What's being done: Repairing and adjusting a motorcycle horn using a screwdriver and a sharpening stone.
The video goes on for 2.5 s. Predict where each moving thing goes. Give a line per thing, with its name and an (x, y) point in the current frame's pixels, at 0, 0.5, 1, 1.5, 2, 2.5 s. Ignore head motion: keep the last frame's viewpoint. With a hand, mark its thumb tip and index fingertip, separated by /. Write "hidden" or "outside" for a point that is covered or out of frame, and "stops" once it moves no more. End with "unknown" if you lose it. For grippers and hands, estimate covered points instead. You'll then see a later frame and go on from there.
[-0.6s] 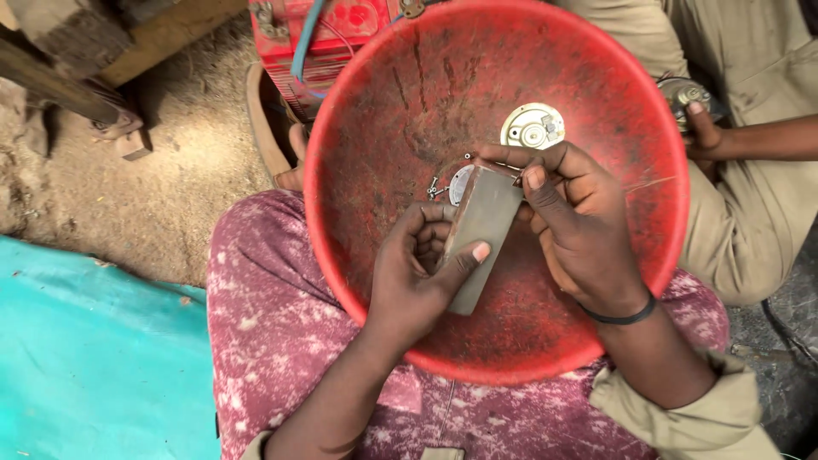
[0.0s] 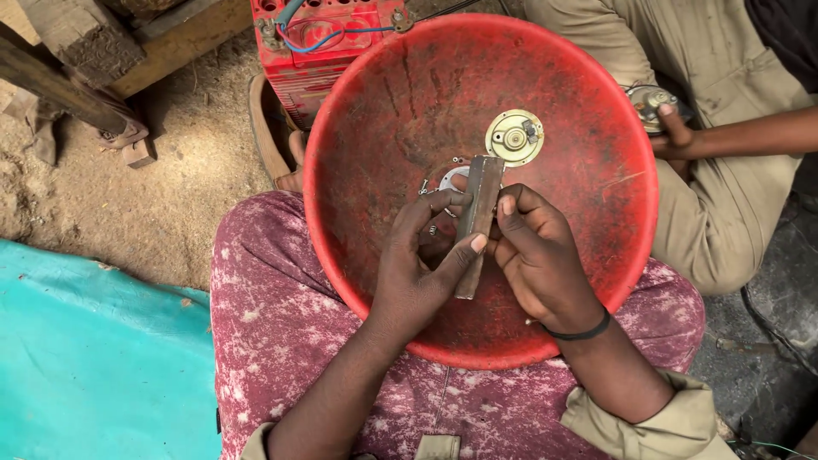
gray rectangular sharpening stone: (479, 226) (470, 217) (469, 233) (455, 205) (485, 210) (482, 221)
tiny metal horn part: (496, 213) (490, 209) (485, 205) (510, 187) (536, 168) hidden
left hand: (478, 241)/(459, 200) (473, 225)/(455, 193) (458, 214)/(442, 186) (424, 199)/(417, 185) (478, 251)/(457, 204) (476, 244)/(479, 217)
right hand: (509, 197)/(487, 204) (498, 193)/(486, 201) (498, 196)/(488, 205) (523, 176)/(511, 184) (548, 162)/(533, 168) (528, 179)/(535, 182)

